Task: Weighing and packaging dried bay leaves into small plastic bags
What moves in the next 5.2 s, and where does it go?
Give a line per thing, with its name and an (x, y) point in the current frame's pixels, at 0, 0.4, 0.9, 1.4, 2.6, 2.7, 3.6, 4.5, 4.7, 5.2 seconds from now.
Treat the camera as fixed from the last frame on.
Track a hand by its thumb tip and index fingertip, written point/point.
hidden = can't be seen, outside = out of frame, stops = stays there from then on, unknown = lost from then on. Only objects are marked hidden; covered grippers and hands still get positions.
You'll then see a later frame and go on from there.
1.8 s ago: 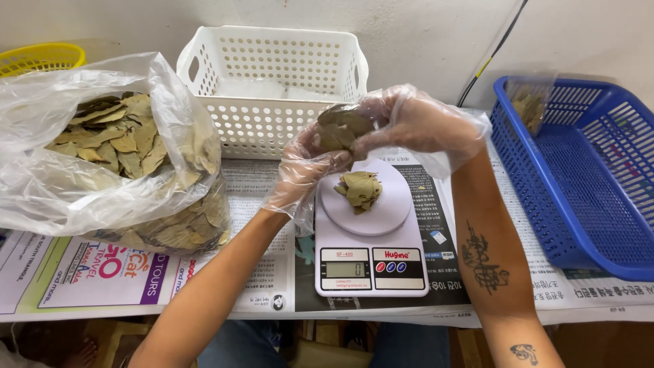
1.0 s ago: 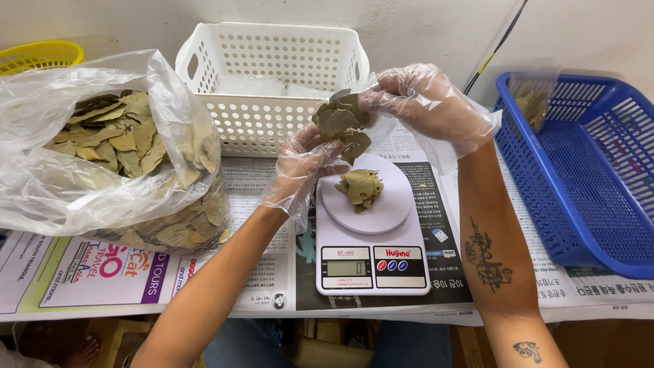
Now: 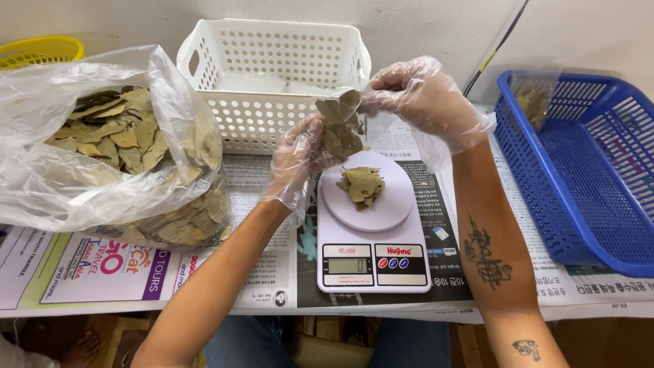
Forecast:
small clear bag of bay leaves: (340, 124) (346, 125) (344, 125) (334, 123) (337, 121) (347, 124) (361, 132) (363, 138) (363, 134) (364, 142)
small bunch of dried bay leaves: hidden hidden (372, 106) (422, 130) (379, 187) (379, 187) (379, 187) hidden hidden hidden
left hand: (321, 127)/(324, 115) (334, 138)/(329, 123) (314, 121)/(321, 115) (302, 120)/(317, 116) (331, 121)/(332, 115) (346, 126)/(343, 117) (370, 150)/(354, 142) (355, 148)/(351, 142) (357, 150)/(345, 131) (360, 153)/(353, 121)
right hand: (358, 107)/(360, 102) (359, 103)/(358, 100) (372, 87)/(369, 96) (429, 112)/(425, 110) (369, 107)/(365, 102) (358, 124)/(356, 114) (370, 139)/(372, 133) (376, 134)/(375, 130) (373, 127)/(361, 126) (358, 147)/(352, 135)

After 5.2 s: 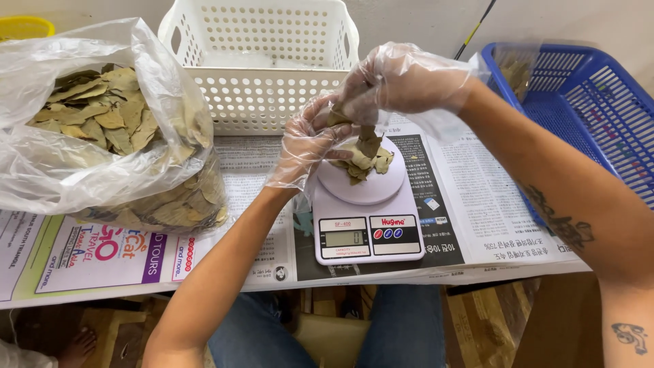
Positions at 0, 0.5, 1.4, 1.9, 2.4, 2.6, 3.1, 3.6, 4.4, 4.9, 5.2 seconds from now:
small clear bag of bay leaves: (353, 117) (351, 118) (363, 123) (356, 126) (356, 127) (361, 126) (396, 113) (488, 94) (538, 76) (508, 87) (512, 83)
left hand: (349, 128)/(341, 97) (351, 133)/(341, 94) (351, 120)/(356, 120) (343, 116)/(348, 112) (358, 132)/(361, 115) (356, 139)/(360, 120) (389, 142)/(415, 130) (486, 93)/(486, 84) (543, 54)/(547, 32) (497, 66)/(492, 68) (509, 58)/(514, 38)
right hand: (347, 121)/(341, 110) (358, 111)/(336, 107) (363, 107)/(358, 95) (382, 115)/(407, 59) (388, 124)/(399, 90) (366, 143)/(338, 115) (375, 157)/(362, 111) (552, 103)/(568, 73) (566, 72)/(569, 62) (518, 106)/(526, 101) (504, 116)/(502, 103)

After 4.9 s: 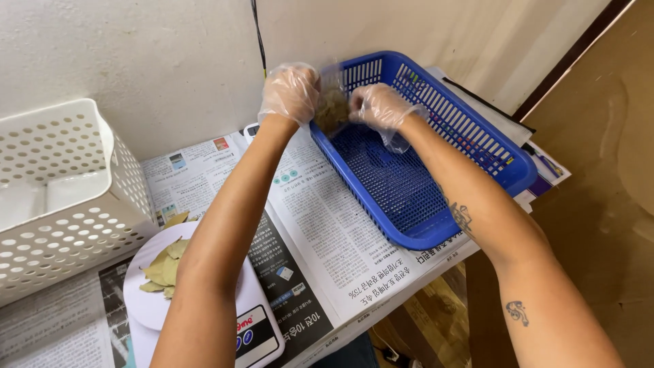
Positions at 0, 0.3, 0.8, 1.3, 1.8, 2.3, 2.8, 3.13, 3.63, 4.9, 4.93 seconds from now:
small clear bag of bay leaves: (332, 104) (329, 103) (330, 99) (325, 98) (316, 100) stops
empty small clear plastic bag: hidden hidden hidden hidden hidden hidden hidden (68, 165) (54, 161) (8, 174) outside
left hand: (312, 89)/(308, 92) (316, 81)/(311, 60) (313, 81)/(312, 62) (302, 84)/(306, 48) (231, 197)/(233, 194) (13, 159)/(14, 158) (33, 170)/(31, 164) (55, 175)/(50, 167) (45, 176)/(39, 166) outside outside
right hand: (349, 119)/(354, 112) (334, 138)/(330, 124) (335, 132)/(332, 123) (348, 110)/(341, 90) (295, 172)/(286, 153) (62, 176)/(60, 170) (91, 165)/(93, 147) (97, 170)/(96, 148) (81, 166)/(70, 158) (23, 127)/(25, 142) (27, 145)/(27, 160)

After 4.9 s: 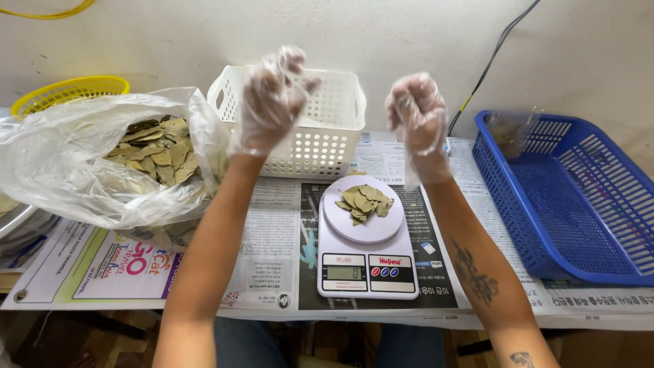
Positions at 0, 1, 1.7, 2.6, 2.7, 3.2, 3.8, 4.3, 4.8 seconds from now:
empty small clear plastic bag: (368, 105) (355, 155) (373, 152) (363, 150) (363, 150) (372, 138) (393, 121) (369, 155) (366, 167)
left hand: (315, 85)/(302, 67) (336, 147)/(340, 156) (342, 155)/(336, 137) (348, 152)/(332, 135) (351, 155)/(344, 145) (327, 157)/(345, 147) (389, 207)/(404, 191) (359, 171)/(349, 142) (366, 178)/(354, 181)
right hand: (398, 89)/(392, 96) (371, 160)/(374, 165) (408, 152)/(401, 175) (372, 162)/(390, 147) (373, 160)/(392, 144) (377, 174)/(394, 154) (418, 144)/(420, 143) (391, 158)/(398, 151) (382, 160)/(380, 161)

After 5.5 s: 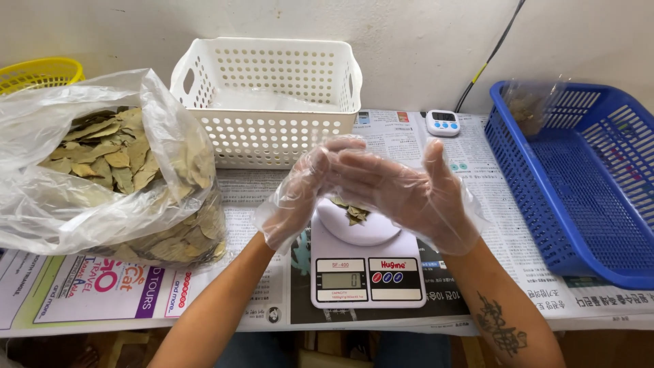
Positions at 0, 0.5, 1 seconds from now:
left hand: (314, 174)/(356, 135) (314, 145)/(335, 129) (324, 149)/(335, 119)
right hand: (441, 140)/(337, 147) (452, 130)/(358, 129) (450, 136)/(350, 135)

